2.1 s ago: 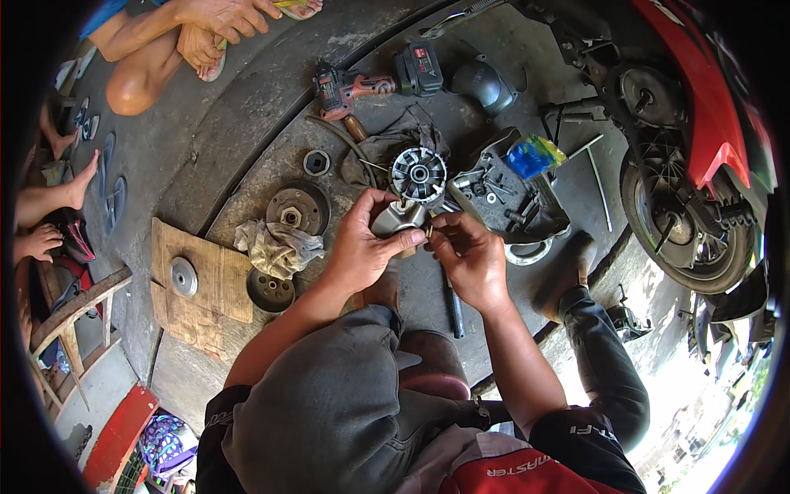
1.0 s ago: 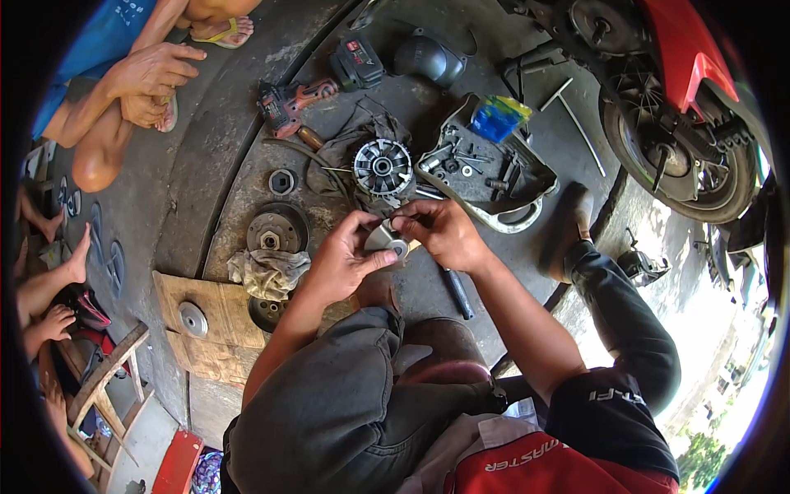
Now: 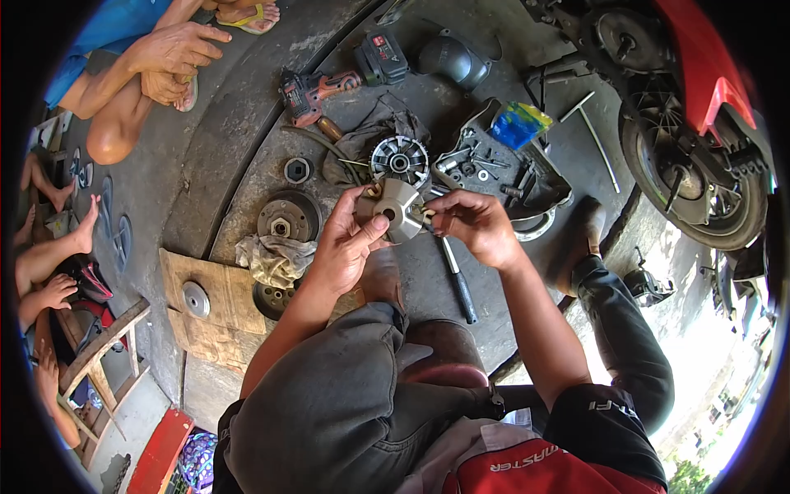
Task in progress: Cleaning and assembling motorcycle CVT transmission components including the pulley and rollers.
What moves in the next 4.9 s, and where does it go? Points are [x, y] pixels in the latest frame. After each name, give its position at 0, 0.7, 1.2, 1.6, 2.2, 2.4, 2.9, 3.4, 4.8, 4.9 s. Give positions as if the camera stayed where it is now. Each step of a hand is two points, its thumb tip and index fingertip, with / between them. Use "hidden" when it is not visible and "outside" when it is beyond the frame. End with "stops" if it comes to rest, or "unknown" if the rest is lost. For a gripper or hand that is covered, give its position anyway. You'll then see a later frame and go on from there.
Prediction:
metal ramp plate: [391, 211] [394, 223] [401, 219] [416, 228] [462, 218] [473, 218] [459, 210] [393, 201] [358, 220] [318, 221]
variator pulley with roller slots: [400, 163] [400, 163] [400, 163] [400, 163] [400, 163] [402, 161] [389, 174] [379, 202] [352, 222] [314, 222]
left hand: [382, 219]/[376, 187] [386, 229]/[381, 196] [394, 226]/[388, 194] [424, 229]/[421, 208] [384, 147]/[371, 144] [394, 147]/[380, 145] [363, 167]/[366, 160] [363, 198]/[379, 170] [349, 224]/[342, 194] [305, 230]/[298, 199]
right hand: [441, 221]/[432, 206] [432, 223]/[425, 212] [429, 223]/[426, 207] [414, 258]/[425, 196] [446, 244]/[474, 189] [454, 244]/[483, 188] [446, 246]/[474, 166] [402, 244]/[407, 160] [428, 225]/[430, 202] [425, 205]/[428, 198]

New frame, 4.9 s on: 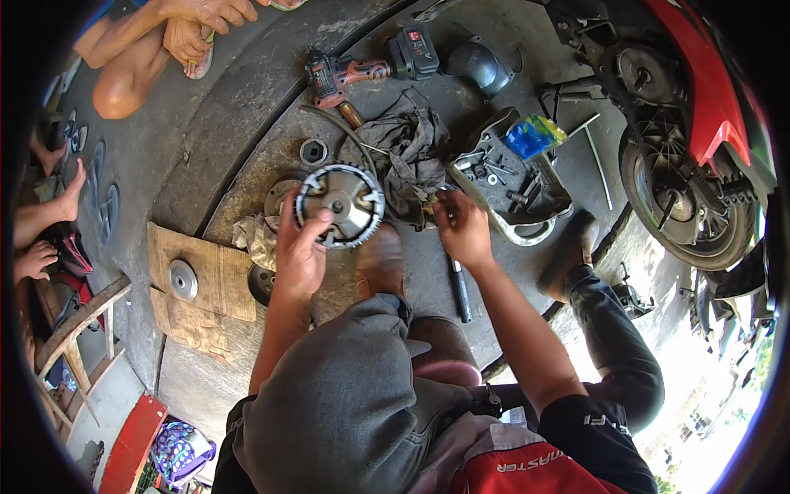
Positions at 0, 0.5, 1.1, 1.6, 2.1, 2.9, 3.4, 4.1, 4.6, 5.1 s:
metal ramp plate: [338, 206] [324, 189] [335, 192] [344, 195] [351, 195] [377, 197] [383, 194] [356, 181] [337, 173] [518, 169]
variator pulley with roller slots: [339, 206] [320, 188] [331, 192] [340, 194] [344, 195] [371, 197] [377, 192] [356, 179] [339, 171] [542, 185]
thin screwdriver: hidden hidden hidden hidden [492, 227] [452, 221] [445, 248] [453, 233] [464, 246] hidden
left hand: [326, 214]/[318, 182] [307, 199]/[299, 172] unknown
right hand: [438, 203]/[440, 196] [410, 195]/[416, 187] [461, 200]/[462, 193] [455, 196]/[454, 189] [524, 260]/[510, 237] [504, 274]/[481, 236] [508, 293]/[485, 261] [479, 283]/[464, 247] [452, 277]/[453, 244] [515, 235]/[525, 208]

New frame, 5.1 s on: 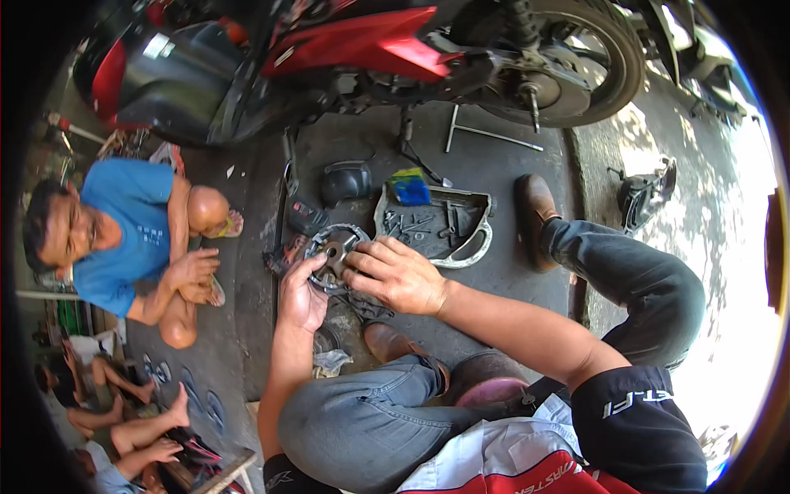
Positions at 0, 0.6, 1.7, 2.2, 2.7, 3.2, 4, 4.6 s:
variator pulley with roller slots: [336, 257] [380, 108] [404, 82] [393, 75] stops
dark grey rag: [364, 303] [364, 303] [364, 303] [364, 303] [361, 273] [338, 276] stops
thin screwdriver: hidden hidden hidden [413, 265] [422, 281] [431, 295] stops
left hand: [316, 255]/[323, 239] [368, 114]/[379, 128] [390, 79]/[396, 90] [370, 127]/[358, 135] [352, 273]/[348, 275] [357, 291]/[337, 271] [373, 295]/[358, 274] [378, 291]/[363, 269]
right hand: [368, 287]/[347, 273] [398, 117]/[406, 101] [452, 153]/[452, 154] [424, 255]/[422, 247] [367, 282]/[369, 277] [433, 240]/[431, 224] [405, 237]/[402, 224] [448, 217]/[464, 216]

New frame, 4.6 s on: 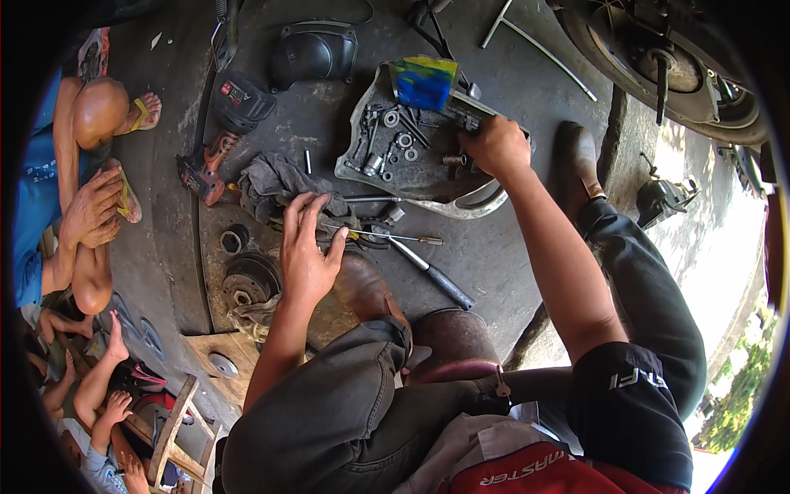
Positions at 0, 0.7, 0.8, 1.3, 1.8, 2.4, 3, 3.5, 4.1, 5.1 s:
silver finned drive face disc: [223, 364] [223, 364] [223, 364] [223, 364] [223, 364] [223, 364] [232, 362] [248, 314] hidden [253, 226]
white rag: [252, 320] [252, 320] [252, 320] [252, 320] [252, 320] [252, 320] [248, 322] [302, 293] [312, 221] [346, 241]
left hand: [344, 230]/[326, 196] [400, 168]/[400, 147] [407, 160]/[409, 140] [407, 175]/[404, 159] [306, 351]/[296, 341] [275, 357]/[266, 360] [251, 353]/[209, 364] [287, 346]/[189, 272] [248, 234]/[297, 173] [162, 241]/[229, 142]
right hand: [463, 137]/[481, 139] [530, 155]/[521, 143] [546, 152]/[536, 140] [511, 142]/[501, 146] [480, 140]/[474, 135] [359, 200]/[351, 170] [286, 317]/[264, 315] [283, 275]/[277, 273] [295, 281]/[252, 225] [332, 265]/[344, 205]

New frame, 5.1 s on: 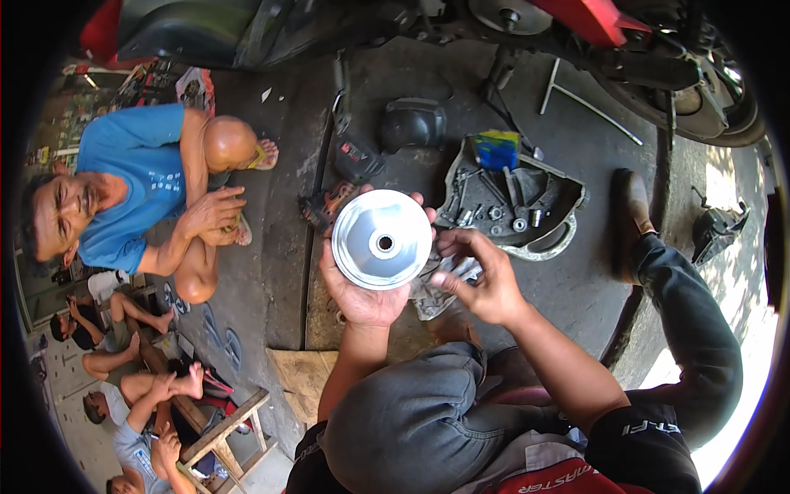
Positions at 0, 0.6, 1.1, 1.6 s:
silver finned drive face disc: [383, 241] [478, 147] [486, 59] [496, 34]
left hand: [316, 238]/[369, 185] [427, 110]/[479, 95] [448, 26]/[469, 59] outside/[461, 40]
right hand: [432, 280]/[444, 238] [487, 210]/[517, 174] [527, 81]/[516, 89] [543, 47]/[521, 55]

